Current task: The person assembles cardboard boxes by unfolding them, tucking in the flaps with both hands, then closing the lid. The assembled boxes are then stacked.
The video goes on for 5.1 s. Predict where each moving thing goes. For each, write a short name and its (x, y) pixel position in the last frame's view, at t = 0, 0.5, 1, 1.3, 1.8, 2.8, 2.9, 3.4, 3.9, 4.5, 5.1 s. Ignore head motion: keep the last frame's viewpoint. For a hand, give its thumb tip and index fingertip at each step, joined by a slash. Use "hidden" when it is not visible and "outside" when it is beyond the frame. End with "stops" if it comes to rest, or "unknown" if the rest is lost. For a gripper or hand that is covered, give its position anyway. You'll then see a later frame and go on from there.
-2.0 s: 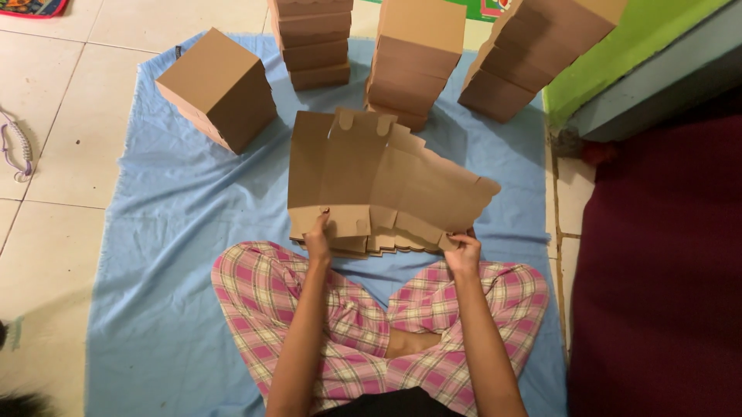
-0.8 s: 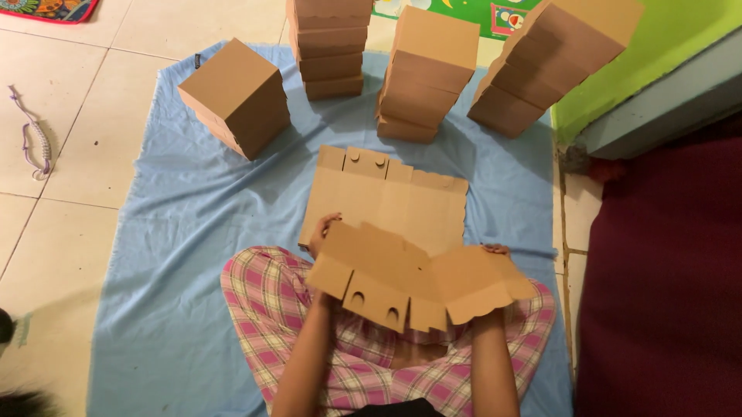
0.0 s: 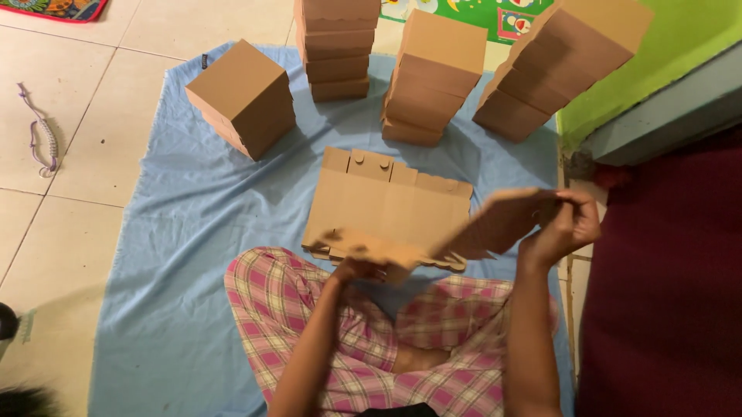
brown cardboard box blank: (435, 249) (372, 225) (363, 201) (382, 200) stops
left hand: (386, 282)/(388, 265) (402, 280)/(402, 282) (394, 273)/(404, 285) (399, 276)/(404, 286) (406, 265)/(397, 291) (395, 268)/(391, 272) (391, 266)/(389, 270) (390, 263)/(387, 267) (388, 272)/(398, 260) stops
right hand: (560, 196)/(557, 199) (436, 188)/(411, 190) (437, 245)/(440, 231) (434, 245)/(432, 241) (418, 260)/(421, 257) (417, 263)/(418, 266) (416, 264)/(416, 266) (402, 262)/(404, 265) stops

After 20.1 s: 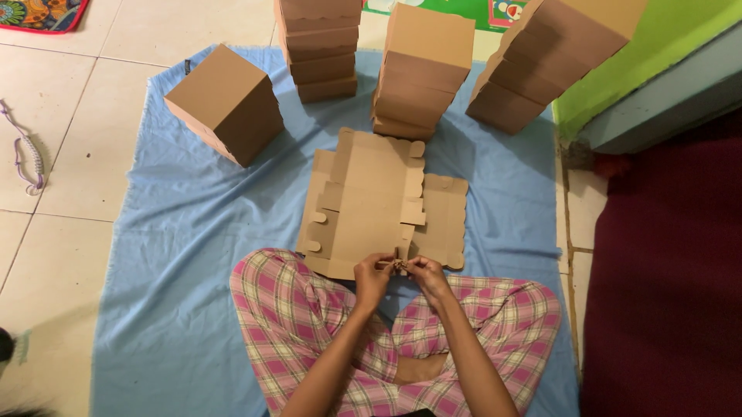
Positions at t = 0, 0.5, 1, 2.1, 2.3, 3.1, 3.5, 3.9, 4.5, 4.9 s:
brown cardboard box blank: (369, 207) (368, 208) (369, 207) (373, 201) (378, 203) (397, 206) (413, 207) stops
left hand: (393, 267)/(393, 254) (393, 266)/(393, 253) (386, 266)/(396, 256) (382, 267)/(393, 250) (351, 251)/(359, 239) (326, 249)/(325, 234) (374, 253)/(359, 248) (370, 256)/(368, 258) (386, 261)/(377, 250) (389, 268)/(381, 247)
right hand: (405, 266)/(408, 263) (411, 267)/(410, 263) (406, 267)/(406, 263) (395, 266)/(400, 267) (412, 260)/(416, 263) (440, 255)/(445, 264) (430, 250)/(443, 243) (392, 268)/(390, 269) (409, 262)/(410, 263) (404, 260)/(405, 264)

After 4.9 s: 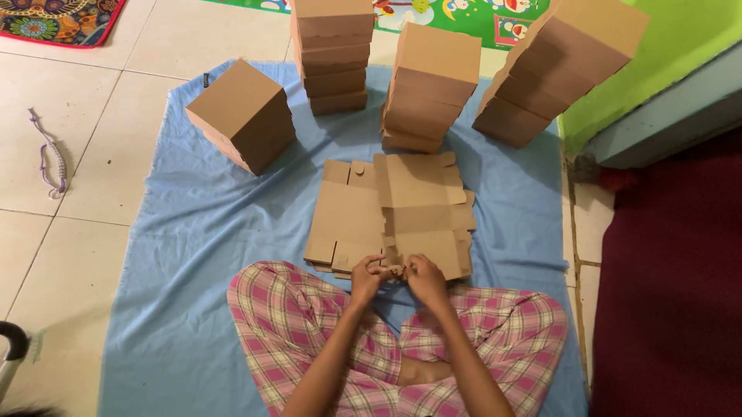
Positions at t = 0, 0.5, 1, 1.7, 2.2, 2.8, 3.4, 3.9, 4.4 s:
left hand: (393, 277)/(386, 256) (384, 276)/(380, 256) (386, 276)/(382, 259) (393, 275)/(386, 266) (401, 276)/(391, 268) (382, 270)/(379, 254) (381, 267)/(385, 247) (380, 271)/(389, 246) (379, 273)/(386, 249)
right hand: (407, 268)/(408, 273) (400, 273)/(400, 273) (393, 272)/(400, 263) (397, 268)/(400, 259) (399, 268)/(399, 260) (450, 260)/(458, 263) (438, 260)/(455, 243) (449, 261)/(456, 249) (442, 274)/(454, 251)

